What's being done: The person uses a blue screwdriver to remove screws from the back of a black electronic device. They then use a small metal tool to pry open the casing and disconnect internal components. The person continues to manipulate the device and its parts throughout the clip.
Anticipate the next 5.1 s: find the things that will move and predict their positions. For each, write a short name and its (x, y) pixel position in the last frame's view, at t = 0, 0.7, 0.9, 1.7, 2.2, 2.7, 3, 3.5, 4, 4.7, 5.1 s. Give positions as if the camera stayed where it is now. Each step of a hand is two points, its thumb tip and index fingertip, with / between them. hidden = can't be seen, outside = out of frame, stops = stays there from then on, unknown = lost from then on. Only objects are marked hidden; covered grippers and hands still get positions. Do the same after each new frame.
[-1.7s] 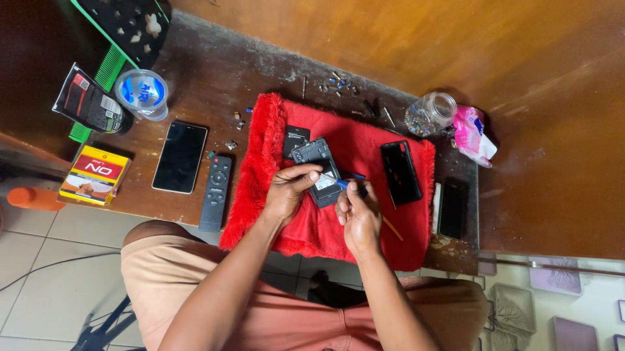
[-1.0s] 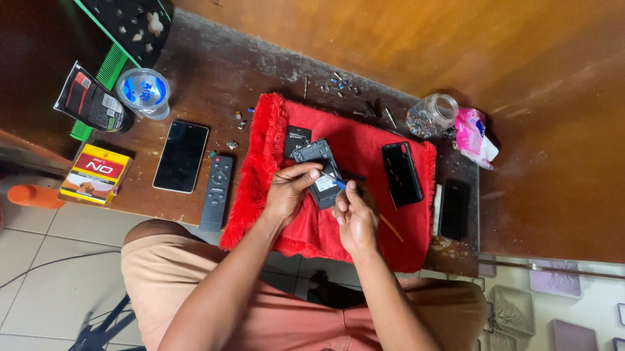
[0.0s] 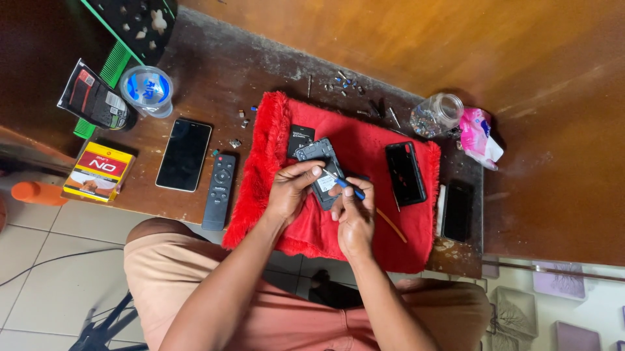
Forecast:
black phone with back cover removed: (321, 174) (322, 174) (323, 174) (323, 174) (327, 177) (329, 180) stops
blue screwdriver: (345, 184) (347, 183) (346, 184) (347, 184) (362, 167) (355, 164) stops
left hand: (323, 167)/(322, 160) (318, 165)/(319, 154) (321, 169)/(320, 157) (320, 169)/(320, 161) (319, 169)/(294, 137) (326, 173)/(324, 155) (327, 172)/(326, 158) (329, 175)/(328, 160) (332, 178)/(329, 162) stops
right hand: (350, 189)/(349, 180) (355, 188)/(354, 181) (355, 189)/(353, 182) (354, 188)/(351, 183) (365, 170)/(367, 164) (357, 167)/(357, 160) (358, 166)/(358, 160) (353, 166)/(355, 158) (347, 168)/(351, 158) (347, 169)/(351, 155) (348, 171)/(357, 157)

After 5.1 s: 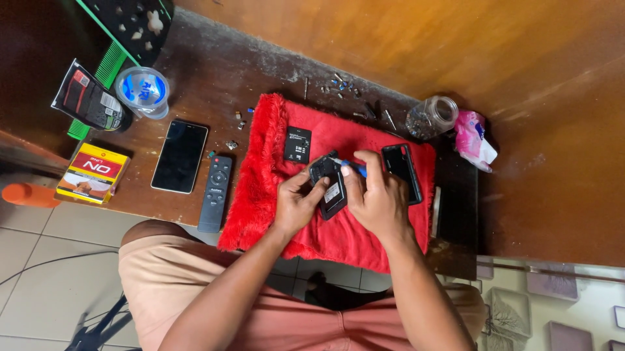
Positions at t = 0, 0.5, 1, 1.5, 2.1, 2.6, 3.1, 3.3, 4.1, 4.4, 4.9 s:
right hand: (345, 171)/(354, 158) (352, 169)/(354, 156) (346, 169)/(358, 165) (347, 170)/(353, 148) (346, 168)/(358, 164) (344, 168)/(354, 166) (345, 172)/(354, 149) (343, 170)/(349, 165) (345, 167)/(358, 175) stops

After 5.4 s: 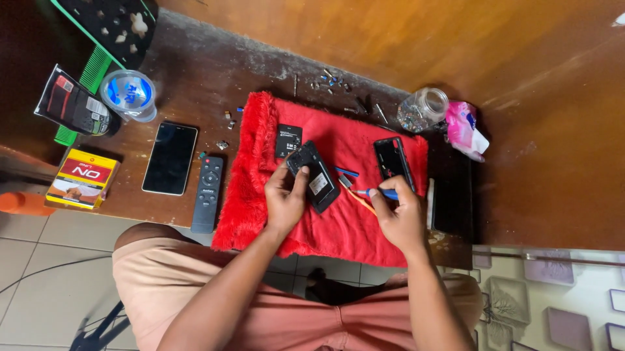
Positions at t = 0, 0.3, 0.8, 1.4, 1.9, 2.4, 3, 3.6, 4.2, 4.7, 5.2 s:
blue screwdriver: (379, 193) (384, 207) (376, 209) (344, 198) (354, 190) (347, 181) (347, 182) (346, 181) (345, 184) (346, 186) (347, 189)
left hand: (304, 167)/(303, 157) (294, 162)/(293, 151) (290, 161)/(282, 147) (292, 164)/(285, 150) (302, 163)/(281, 135) (317, 177)/(317, 167) (318, 179)/(319, 173) stops
right hand: (372, 190)/(376, 190) (380, 204)/(384, 200) (373, 211)/(376, 206) (338, 198)/(341, 193) (355, 191)/(354, 187) (355, 177)/(354, 176) (351, 180)/(352, 176) (351, 179)/(352, 174) (344, 187)/(346, 180) (347, 192)/(345, 186) (347, 194)/(345, 189)

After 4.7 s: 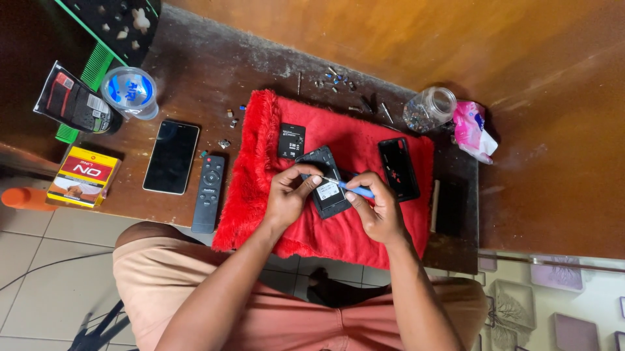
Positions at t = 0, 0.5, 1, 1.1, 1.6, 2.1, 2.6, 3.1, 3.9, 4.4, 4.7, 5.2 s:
blue screwdriver: (349, 186) (349, 189) (350, 186) (351, 186) (350, 185) (350, 185) (364, 179) (346, 187) (333, 184) (329, 183) (324, 181) (329, 185)
left hand: (320, 178)/(321, 173) (320, 179)/(321, 174) (320, 179)/(321, 173) (320, 179)/(321, 174) (321, 180)/(321, 174) (320, 180)/(321, 174) (323, 182)/(303, 139) (314, 180)/(306, 142) stops
right hand: (350, 192)/(348, 186) (349, 194)/(348, 189) (351, 189)/(350, 182) (353, 188)/(351, 181) (354, 188)/(351, 180) (356, 183)/(352, 181) (368, 179)/(366, 176) (342, 190)/(347, 181) (328, 185)/(331, 177) (322, 185)/(326, 176) (314, 182)/(317, 172) (322, 188)/(337, 181)

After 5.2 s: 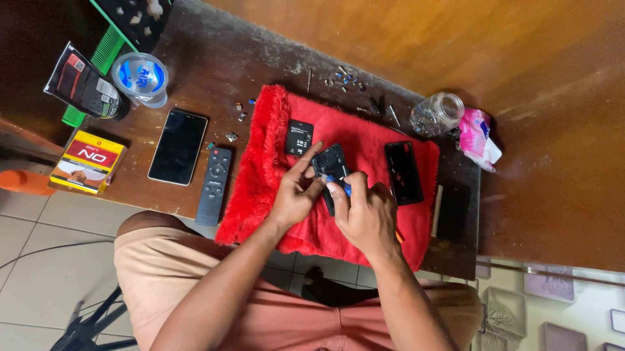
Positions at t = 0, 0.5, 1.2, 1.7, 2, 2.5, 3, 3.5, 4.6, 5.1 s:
blue screwdriver: (338, 183) (333, 181) (338, 180) (337, 178) (337, 180) (333, 180) (334, 180) (333, 181) (387, 168) (389, 138)
right hand: (331, 187)/(346, 180) (334, 187)/(331, 174) (332, 185)/(341, 169) (329, 185)/(339, 167) (329, 183)/(347, 179) (331, 186)/(334, 172) (327, 185)/(340, 178) (326, 183)/(340, 181) (382, 168)/(389, 165) (385, 136)/(390, 134)

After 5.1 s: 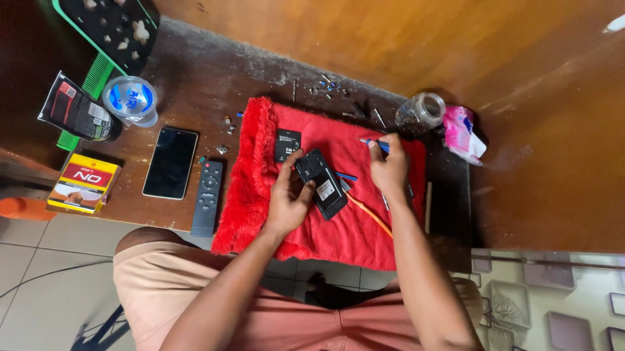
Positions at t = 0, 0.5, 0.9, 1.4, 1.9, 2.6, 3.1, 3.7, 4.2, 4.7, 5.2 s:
black phone with back cover removed: (321, 184) (322, 184) (323, 185) (321, 185) (320, 178) (322, 175) (321, 173) (323, 172) (323, 173) (323, 173) (320, 168)
blue screwdriver: (378, 144) (368, 158) (345, 181) (345, 181) (338, 189) (332, 190) (324, 188) (323, 187) (325, 188) (325, 188) (320, 189)
left hand: (314, 185)/(303, 151) (318, 180)/(322, 169) (318, 180)/(317, 165) (322, 182)/(321, 173) (319, 183)/(314, 172) (313, 181)/(308, 171) (305, 175)/(304, 166) (301, 175)/(303, 165) (302, 175)/(307, 166) (302, 175)/(305, 169) (298, 173)/(299, 167)
right hand: (374, 142)/(379, 141) (372, 156)/(371, 159) (352, 180)/(351, 183) (350, 181)/(348, 182) (343, 190)/(341, 189) (340, 190)/(338, 189) (334, 189)/(332, 192) (333, 186)/(331, 190) (335, 186)/(334, 191) (335, 186)/(333, 191) (330, 185)/(327, 192)

